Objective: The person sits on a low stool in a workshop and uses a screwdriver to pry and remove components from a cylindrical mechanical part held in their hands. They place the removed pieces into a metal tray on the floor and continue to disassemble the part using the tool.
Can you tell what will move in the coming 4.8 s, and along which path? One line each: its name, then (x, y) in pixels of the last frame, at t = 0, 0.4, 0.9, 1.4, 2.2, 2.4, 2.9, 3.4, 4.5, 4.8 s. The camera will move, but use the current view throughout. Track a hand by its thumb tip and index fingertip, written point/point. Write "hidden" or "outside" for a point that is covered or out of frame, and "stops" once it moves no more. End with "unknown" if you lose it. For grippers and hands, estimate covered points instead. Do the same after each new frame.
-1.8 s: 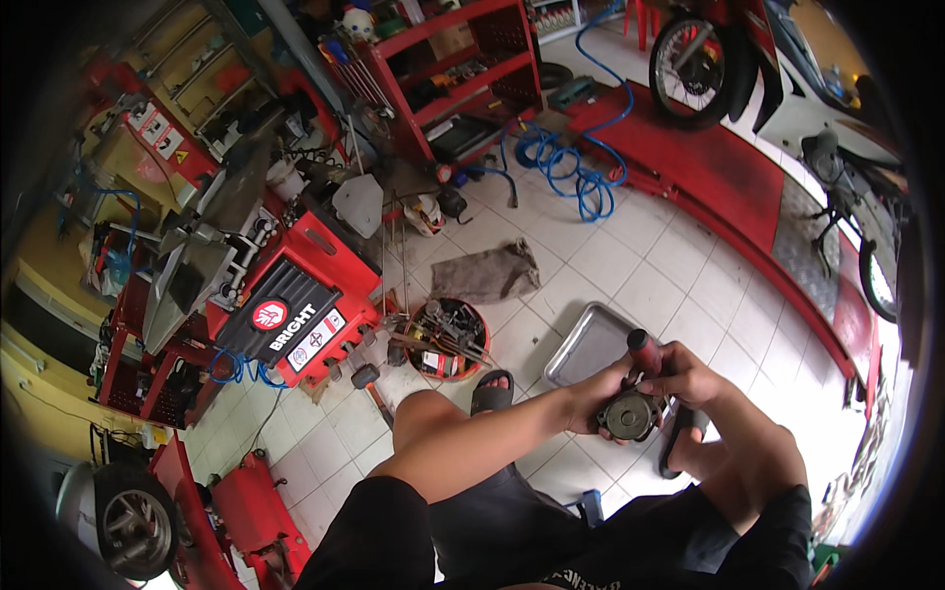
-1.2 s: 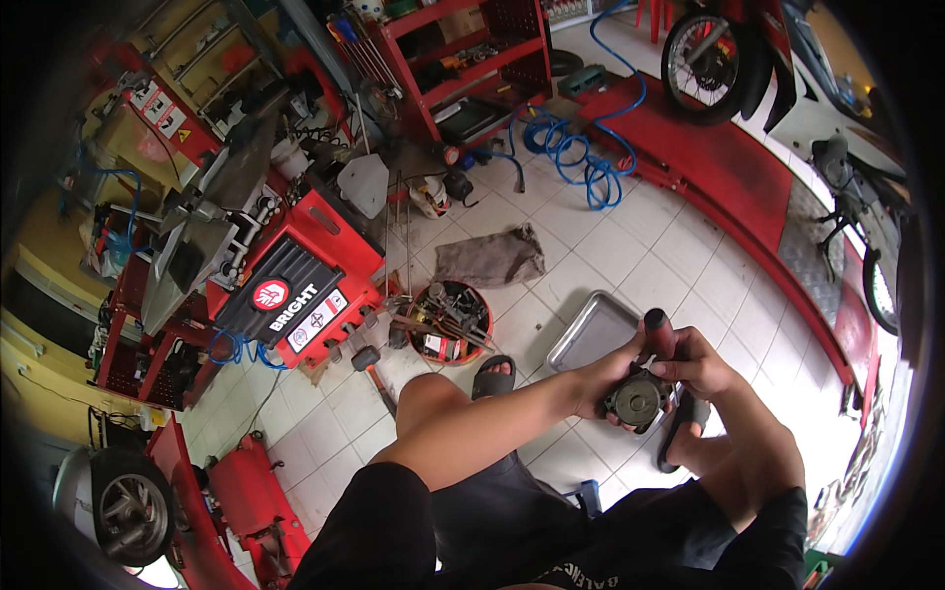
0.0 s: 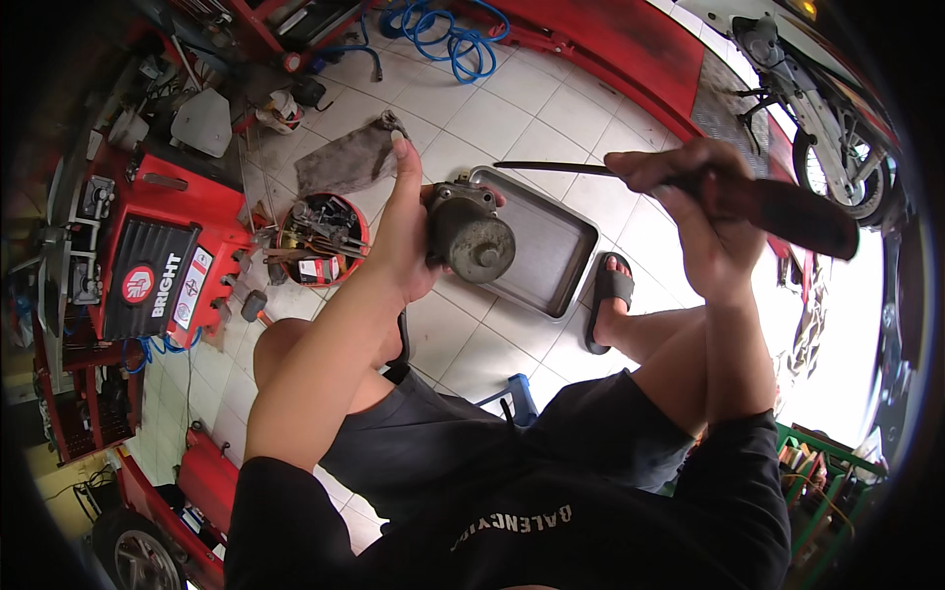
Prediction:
cylindrical metal starter motor: (471, 239) (491, 240) (496, 237) (509, 249) (542, 271) (536, 261) (537, 264) (532, 270) (502, 254) (513, 272)
red-handled screwdriver: (716, 193) (728, 268) (701, 276) (670, 290) (676, 207) (669, 182) (670, 188) (633, 182) (609, 210) (607, 232)
left hand: (394, 135)/(492, 193) (418, 143)/(500, 200) (426, 144)/(504, 202) (448, 162)/(515, 215) (504, 191)/(538, 268) (497, 187)/(530, 263) (502, 187)/(534, 260) (494, 195)/(526, 269) (461, 176)/(523, 228) (470, 181)/(537, 230)
right hand: (659, 192)/(675, 157) (681, 250)/(684, 239) (624, 280)/(657, 248) (602, 276)/(637, 161) (608, 229)/(616, 197) (598, 215)/(601, 172) (588, 221)/(583, 174) (554, 230)/(552, 187) (546, 236)/(528, 198) (536, 252)/(525, 239)

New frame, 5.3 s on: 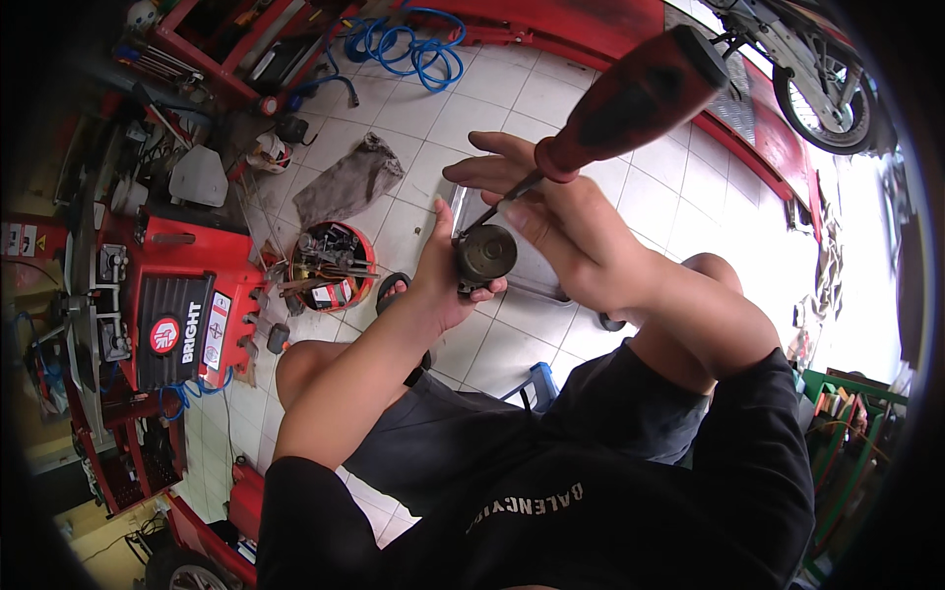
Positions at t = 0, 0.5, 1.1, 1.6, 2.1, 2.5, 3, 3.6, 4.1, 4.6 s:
cylindrical metal starter motor: (484, 255) (510, 263) (506, 261) (513, 263) (490, 235) (390, 185) (289, 217) (292, 216) (320, 201) (405, 173)
red-handled screwdriver: (561, 156) (548, 166) (588, 209) (614, 213) (598, 152) (611, 114) (484, 252) (470, 259) (492, 215) (503, 187)
small metal screw: (463, 203) (463, 203) (463, 203) (463, 203) (463, 203) hidden hidden hidden hidden (429, 212)
left hand: (435, 199)/(501, 236) (455, 192)/(519, 229) (459, 195)/(512, 219) (467, 203)/(509, 224) (443, 177)/(494, 212) (333, 166)/(388, 162) (271, 222)/(299, 200) (272, 218)/(303, 195) (289, 197)/(316, 165) (352, 177)/(403, 148)
right hand: (513, 208)/(474, 165) (507, 214)/(499, 194) (539, 224)/(510, 225) (542, 221)/(517, 218) (539, 175)/(521, 166) (577, 99)/(564, 93) (481, 258)/(488, 254) (468, 256)/(470, 257) (490, 231)/(492, 225) (454, 215)/(447, 198)

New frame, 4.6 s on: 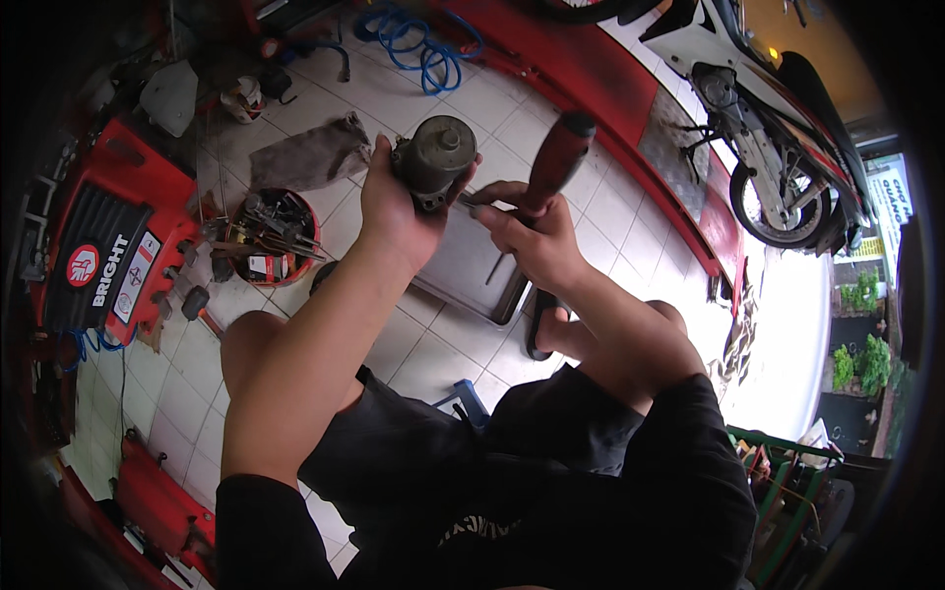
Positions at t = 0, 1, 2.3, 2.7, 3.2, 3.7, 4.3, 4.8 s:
cylindrical metal starter motor: (436, 158) (460, 160) (464, 166) (454, 147) (458, 155) (471, 158) (469, 168) (465, 169)
red-handled screwdriver: (536, 202) (514, 200) (504, 212) (550, 206) (528, 203) (530, 201) (523, 211) (515, 208)
left hand: (381, 141)/(442, 133) (404, 150)/(462, 144) (411, 146)/(472, 143) (399, 141)/(452, 128) (403, 144)/(464, 134) (409, 142)/(465, 132) (411, 147)/(467, 141) (410, 148)/(471, 141)
right hand: (482, 213)/(475, 196) (462, 212)/(473, 203) (468, 219)/(475, 207) (494, 202)/(497, 193) (479, 199)/(478, 186) (475, 202)/(485, 191) (470, 211)/(483, 198) (473, 213)/(488, 200)

